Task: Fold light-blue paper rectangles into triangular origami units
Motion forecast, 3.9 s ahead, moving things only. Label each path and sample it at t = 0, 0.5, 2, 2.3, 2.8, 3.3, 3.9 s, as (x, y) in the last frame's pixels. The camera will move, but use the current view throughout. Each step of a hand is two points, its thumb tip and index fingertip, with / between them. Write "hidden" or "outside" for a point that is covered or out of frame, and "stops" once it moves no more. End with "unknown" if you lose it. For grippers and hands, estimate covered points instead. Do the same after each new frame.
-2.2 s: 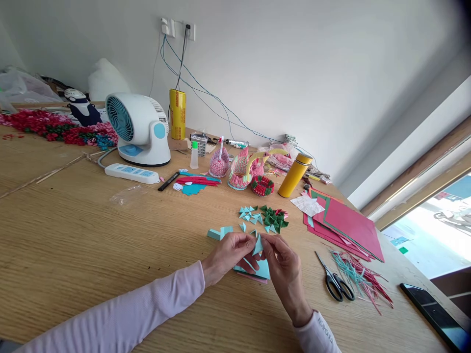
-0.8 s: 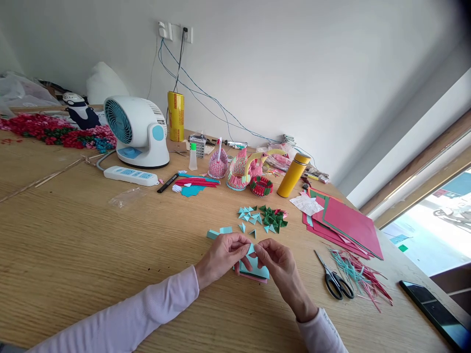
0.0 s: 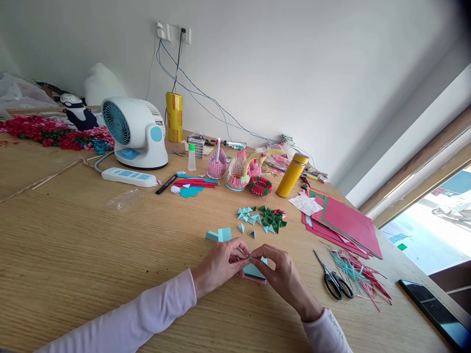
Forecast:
light-blue paper rectangle: (224, 234) (224, 234) (249, 240) (250, 240) (247, 238) (248, 241) (251, 242)
left hand: (256, 262)/(248, 259) (256, 258)/(251, 264) (244, 235)/(240, 222) (251, 247)/(251, 243) (246, 236)/(245, 241) (250, 245)/(253, 256) (251, 250)/(247, 262)
right hand: (251, 258)/(248, 262) (256, 256)/(256, 262) (253, 247)/(251, 249) (254, 245)/(251, 254) (251, 248)/(249, 257) (254, 245)/(253, 253) (263, 238)/(262, 251)

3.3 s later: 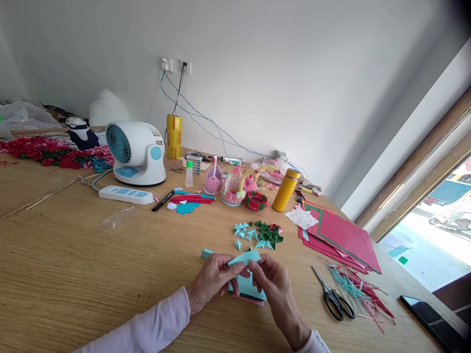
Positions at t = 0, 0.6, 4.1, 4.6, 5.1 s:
light-blue paper rectangle: (244, 259) (248, 260) (244, 254) (243, 256) (241, 230)
left hand: (246, 263)/(250, 275) (247, 268)/(244, 281) (239, 263)/(245, 257) (237, 256)/(234, 256) (242, 233)/(234, 237)
right hand: (250, 262)/(249, 272) (259, 254)/(259, 269) unknown

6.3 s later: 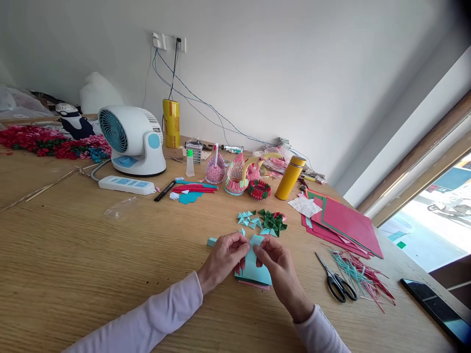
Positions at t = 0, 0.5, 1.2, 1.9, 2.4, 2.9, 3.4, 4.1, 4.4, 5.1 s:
left hand: (255, 244)/(250, 253) (257, 243)/(257, 251) (264, 261)/(259, 253) (260, 252)/(255, 258) (255, 243)/(256, 255) (257, 248)/(258, 252) (257, 248)/(252, 249) (253, 242)/(248, 252) (254, 243)/(251, 257) (259, 252)/(254, 258)
right hand: (254, 247)/(254, 250) (259, 247)/(254, 248) (260, 240)/(257, 248) (256, 245)/(254, 256) (262, 240)/(254, 244) (260, 242)/(254, 245) (257, 247)/(258, 245) (258, 255)/(252, 253) (258, 249)/(259, 254) (257, 246)/(259, 252)

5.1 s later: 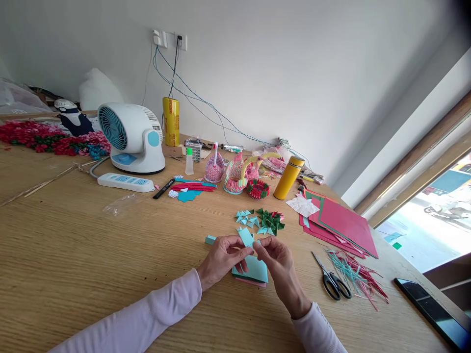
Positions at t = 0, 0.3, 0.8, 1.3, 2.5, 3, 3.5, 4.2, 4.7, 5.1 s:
light-blue paper rectangle: (247, 237) (247, 235) (254, 241) (255, 245) (251, 252) (254, 249) (253, 252) (252, 246) (255, 240) (254, 240)
left hand: (256, 250)/(252, 256) (254, 245)/(251, 248) (254, 248)/(254, 250) (256, 251)/(255, 257) (254, 247)/(253, 257) (253, 248)/(254, 250) (255, 249)/(253, 250) (249, 238)/(247, 239) (254, 246)/(252, 244) (256, 249)/(254, 247)
right hand: (254, 244)/(257, 250) (255, 243)/(257, 249) (258, 243)/(255, 239) (258, 245)/(255, 237) (255, 248)/(251, 249) (257, 245)/(254, 247) (258, 247)/(255, 249) (259, 240)/(249, 245) (255, 244)/(254, 241) (253, 244)/(253, 247)

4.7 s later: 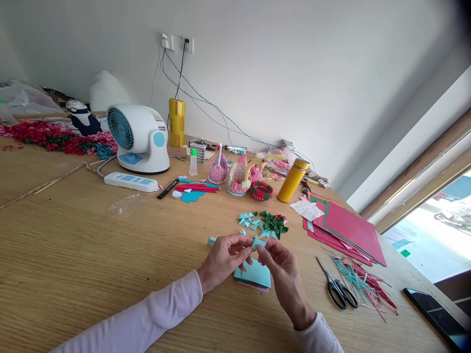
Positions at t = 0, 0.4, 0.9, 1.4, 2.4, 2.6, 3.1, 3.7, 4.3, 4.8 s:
light-blue paper rectangle: (258, 243) (257, 243) (256, 245) (256, 242) (253, 239) (256, 252) (254, 242) (252, 243) (253, 241) (255, 251)
left hand: (258, 249)/(255, 247) (260, 252)/(257, 251) (258, 252)/(254, 253) (258, 248)/(253, 251) (251, 242)/(250, 238) (255, 249)/(252, 246) (254, 244)/(250, 241) (256, 247)/(250, 248) (257, 247)/(253, 250) (258, 249)/(259, 254)
right hand: (259, 248)/(258, 245) (257, 248)/(257, 250) (256, 247)/(256, 255) (257, 246)/(261, 250) (263, 250)/(262, 237) (258, 255)/(255, 251) (259, 248)/(260, 235) (260, 246)/(263, 234) (256, 249)/(258, 240) (258, 248)/(254, 243)

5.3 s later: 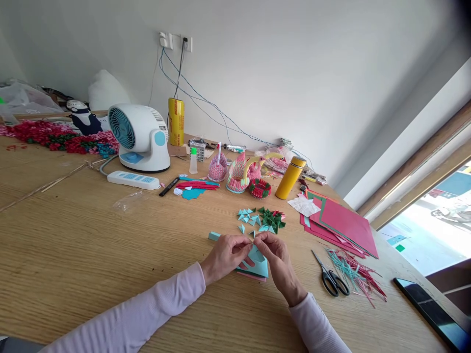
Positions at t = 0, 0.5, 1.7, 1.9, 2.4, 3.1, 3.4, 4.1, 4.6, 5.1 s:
light-blue paper rectangle: (255, 252) (255, 252) (253, 248) (254, 248) (256, 250) (254, 249) (253, 247) (252, 247) (251, 246) (250, 244)
left hand: (257, 247)/(258, 253) (254, 249)/(256, 256) (255, 244)/(254, 249) (255, 243)/(254, 247) (256, 245)/(256, 249) (255, 243)/(254, 249) (255, 243)/(252, 246) (255, 242)/(254, 246) (256, 242)/(252, 245) (253, 237)/(252, 244)

